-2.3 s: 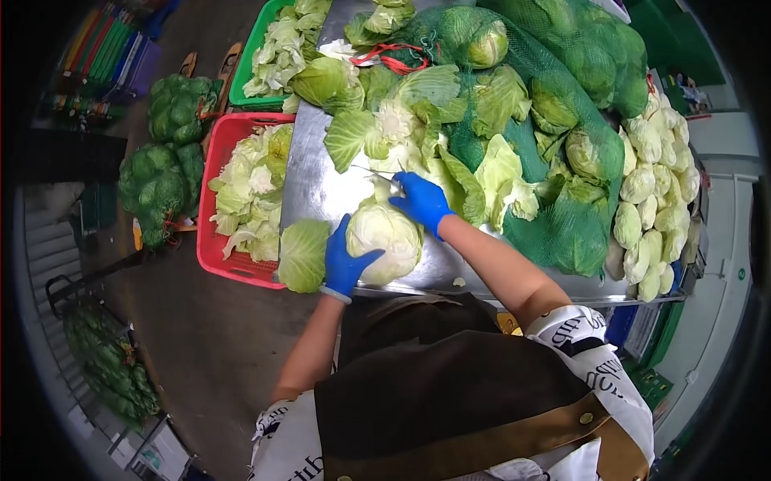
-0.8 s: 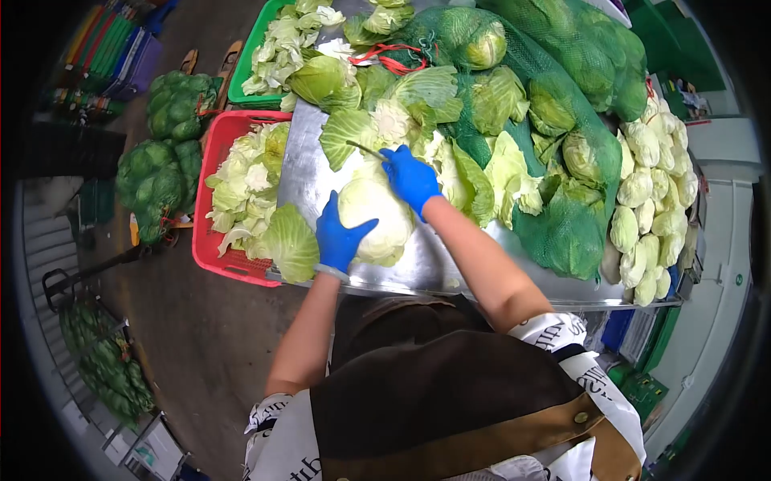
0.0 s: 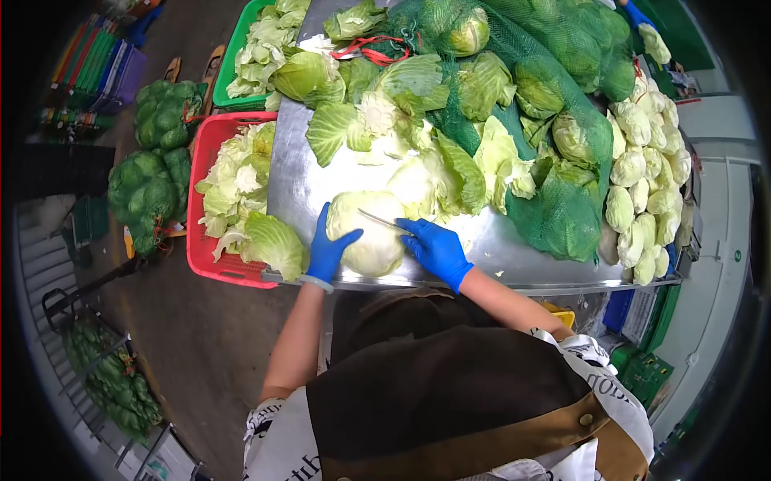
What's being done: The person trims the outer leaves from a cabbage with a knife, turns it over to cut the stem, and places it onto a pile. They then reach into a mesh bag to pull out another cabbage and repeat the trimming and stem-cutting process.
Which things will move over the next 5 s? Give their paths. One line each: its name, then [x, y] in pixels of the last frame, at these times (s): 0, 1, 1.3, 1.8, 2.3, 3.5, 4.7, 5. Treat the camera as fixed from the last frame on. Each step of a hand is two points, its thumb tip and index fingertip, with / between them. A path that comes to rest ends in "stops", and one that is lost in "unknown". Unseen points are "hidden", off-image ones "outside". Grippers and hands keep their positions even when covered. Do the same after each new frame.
knife: [388, 224] [402, 181] [382, 167] [389, 176] [443, 151] hidden [392, 202] [377, 206]
pale cabbage: [366, 232] [373, 219] [375, 230] [385, 240] [344, 231] [352, 222] [376, 244] [382, 254]
left hand: [360, 233]/[330, 205] [361, 219]/[338, 200] [371, 248]/[338, 204] [393, 276]/[391, 225] [333, 234]/[319, 212] [336, 214]/[325, 204] [377, 273]/[355, 225] [385, 284]/[389, 242]
right hand: [406, 240]/[400, 222] [411, 201]/[408, 185] [378, 197]/[387, 176] [384, 208]/[385, 204] [442, 178]/[448, 158] [402, 195]/[407, 179] [396, 223]/[393, 210] [381, 232]/[380, 230]

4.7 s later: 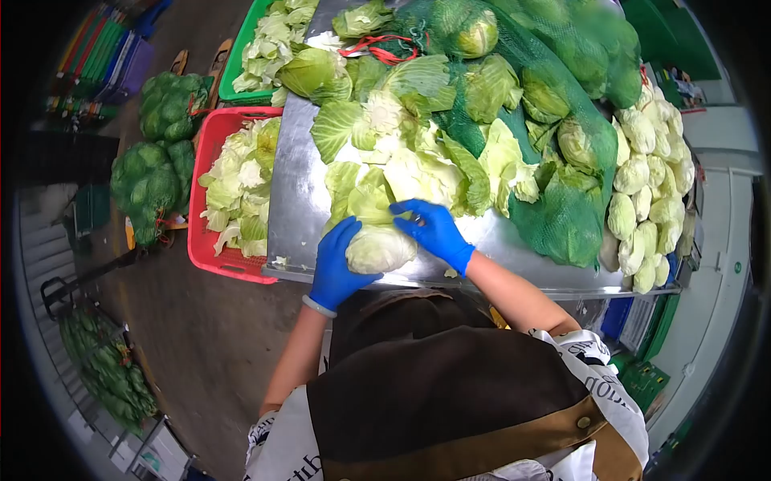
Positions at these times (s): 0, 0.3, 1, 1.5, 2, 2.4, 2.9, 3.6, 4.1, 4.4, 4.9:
knife: [395, 201] [380, 205] [399, 209] [387, 237] [375, 228] [383, 212] [398, 196] [424, 194] [408, 213] [401, 209] [445, 168]
pale cabbage: [378, 243] [384, 253] [329, 247] [348, 235] [348, 232] [349, 231] [349, 238] [344, 227] [342, 251] [342, 268] [331, 246]
left hand: [379, 271]/[358, 223] [386, 283]/[391, 241] [329, 273]/[300, 236] [337, 240]/[331, 227] [341, 234]/[329, 226] [338, 230]/[330, 221] [328, 255]/[325, 235] [332, 254]/[323, 225] [280, 233]/[313, 208] [290, 231]/[310, 210] [308, 230]/[326, 207]
right hand: [399, 222]/[396, 209] [383, 231]/[382, 229] [412, 221]/[408, 211] [406, 256]/[399, 238] [393, 247]/[386, 231] [399, 232]/[393, 216] [407, 209]/[405, 205] [424, 216]/[426, 197] [402, 265]/[392, 224] [408, 269]/[402, 249] [428, 226]/[442, 184]

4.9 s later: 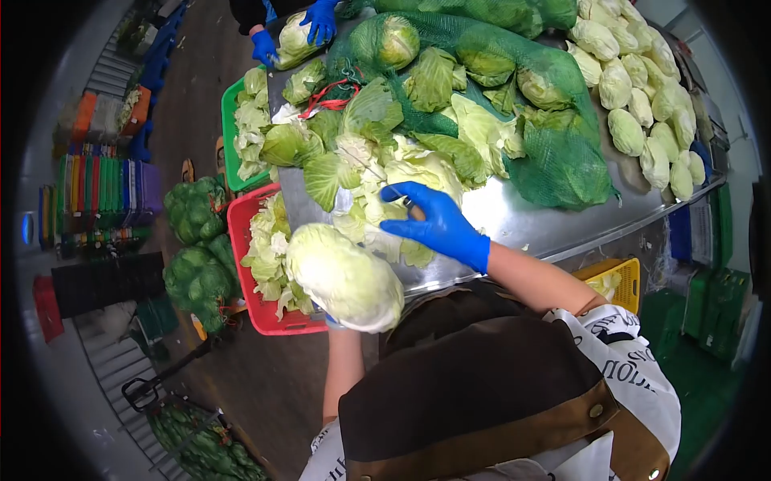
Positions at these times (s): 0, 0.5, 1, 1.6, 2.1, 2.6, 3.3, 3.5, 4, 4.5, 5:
knife: [381, 179] [432, 212] [397, 181] [451, 214] [415, 227] [401, 247] [413, 250] [406, 240] [415, 208] [394, 185] [398, 196]
pale cabbage: [345, 278] [320, 266] [364, 262] [372, 260] [369, 250] [377, 254] [378, 252] [380, 252] [359, 254] [348, 232] [354, 232]
left hand: [319, 271]/[331, 247] [320, 274]/[329, 250] [291, 295]/[332, 253] [301, 273]/[337, 243] [358, 279]/[337, 249] [372, 255]/[354, 249] [372, 252]/[353, 249] [374, 252]/[353, 251] [342, 284]/[334, 259] [351, 266]/[309, 246] [355, 264]/[312, 242]
right hand: [386, 232]/[387, 192] [425, 230]/[422, 221] [384, 228]/[384, 201] [433, 252]/[419, 184] [416, 224]/[410, 239] [416, 260]/[419, 257] [427, 261]/[428, 255] [420, 251]/[422, 246] [424, 215]/[428, 220] [391, 231]/[392, 196] [396, 223]/[397, 196]

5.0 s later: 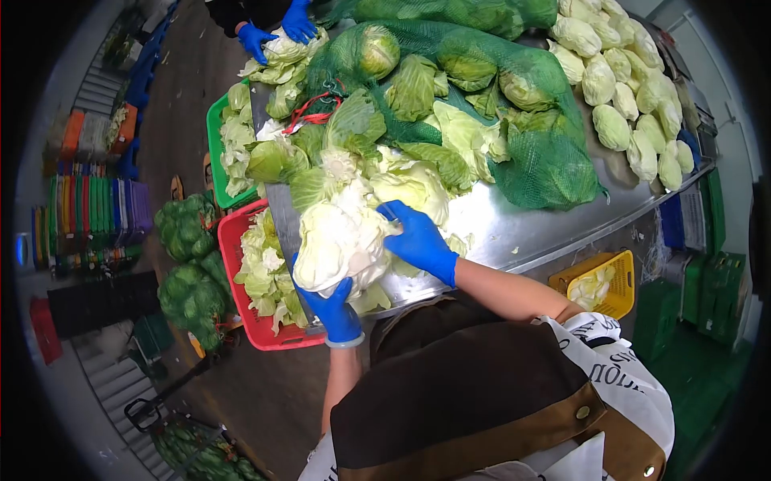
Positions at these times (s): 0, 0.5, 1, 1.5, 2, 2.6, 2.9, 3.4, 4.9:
knife: [383, 209] [370, 219] [403, 165] [332, 215] [396, 235] [533, 243] [593, 248] [641, 212] [453, 167]
pale cabbage: [342, 248] [327, 250] [302, 279] [331, 282] [350, 296] [519, 236] [570, 240] [628, 179] hidden
heap of loose cabbage leaves: [364, 168] [364, 168] [364, 168] [364, 168] [364, 168] [364, 168] [364, 168] [364, 168] [308, 199]
left hand: [345, 280]/[301, 260] [302, 286]/[313, 257] [324, 278]/[341, 250] [313, 271]/[332, 242] [347, 267]/[370, 246] [538, 277]/[538, 254] [550, 230]/[547, 217] [560, 184]/[550, 176] [286, 255]/[284, 252]
right hand: [383, 237]/[382, 210] [363, 260]/[367, 220] [406, 203]/[410, 170] [360, 265]/[332, 215] [385, 283]/[364, 226] [506, 261]/[525, 241] [573, 265]/[582, 235] [644, 195]/[631, 187] [463, 192]/[452, 161]

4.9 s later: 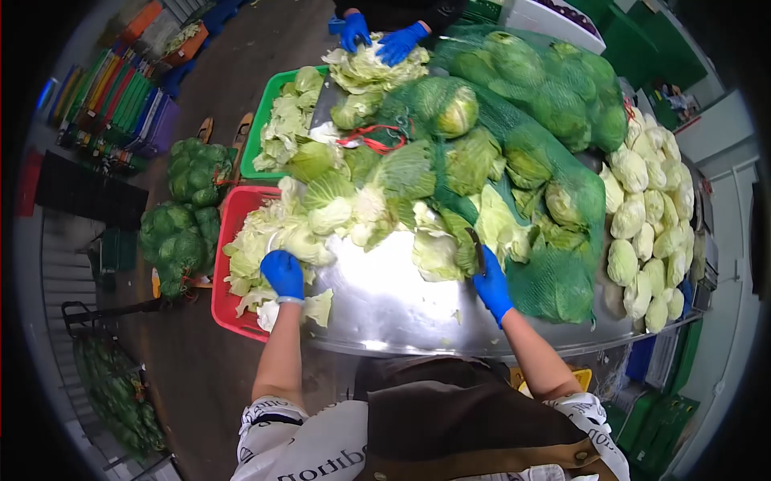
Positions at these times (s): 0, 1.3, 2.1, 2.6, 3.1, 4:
knife: [477, 250] [493, 143] [501, 160] [420, 270] [440, 300] [402, 278]
green cabbage with brown stem: [443, 108] [443, 108] [455, 155] [373, 280] [383, 298] [380, 290]
heap of loose cabbage leaves: [331, 214] [292, 241] stops
green mesh bag: [524, 192] [504, 181] [500, 197] stops
left hand: [292, 259]/[291, 255] [445, 152]/[451, 141] [429, 124]/[431, 124] [353, 278]/[329, 252] [398, 310]/[358, 265] [402, 305]/[363, 261]
right hand: [476, 275]/[478, 245] [477, 160]/[478, 142] [487, 182]/[498, 155] [417, 293]/[406, 262] [437, 313]/[436, 288] [417, 304]/[418, 293]

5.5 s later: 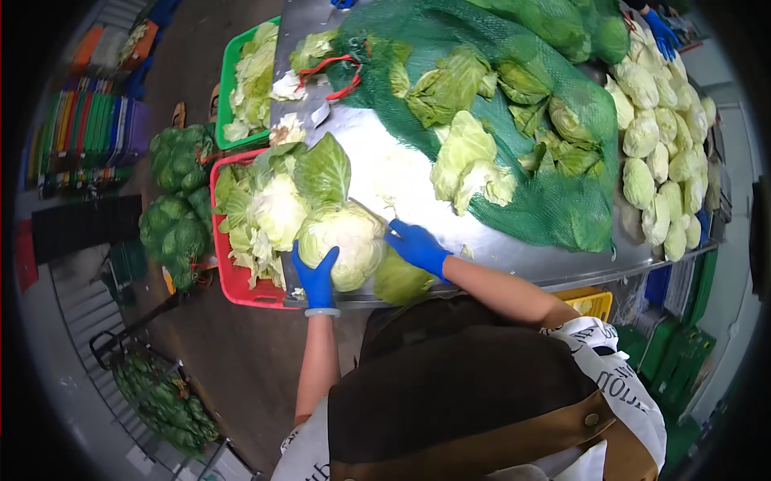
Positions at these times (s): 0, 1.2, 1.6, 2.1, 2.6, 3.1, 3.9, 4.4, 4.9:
knife: [376, 216] [388, 213] [389, 194] [388, 200] [397, 211] [428, 158] [380, 195] [398, 225] [417, 198]
green cabbage with brown stem: [342, 245] [381, 256] [380, 263] [383, 267] [396, 259] [372, 260] [379, 258] [386, 265] [397, 269]
left hand: [335, 249]/[298, 237] [374, 255]/[339, 250] [372, 272]/[338, 259] [366, 275]/[339, 255] [386, 255]/[357, 250] [359, 266]/[332, 257] [372, 275]/[338, 268] [385, 281]/[347, 271] [403, 277]/[366, 259]
right hand: [385, 235]/[387, 230] [398, 233]/[395, 219] [393, 220]/[403, 203] [390, 209]/[389, 197] [414, 226]/[411, 210] [427, 174]/[435, 156] [393, 210]/[394, 186] [413, 241]/[410, 226] [425, 211]/[424, 192]

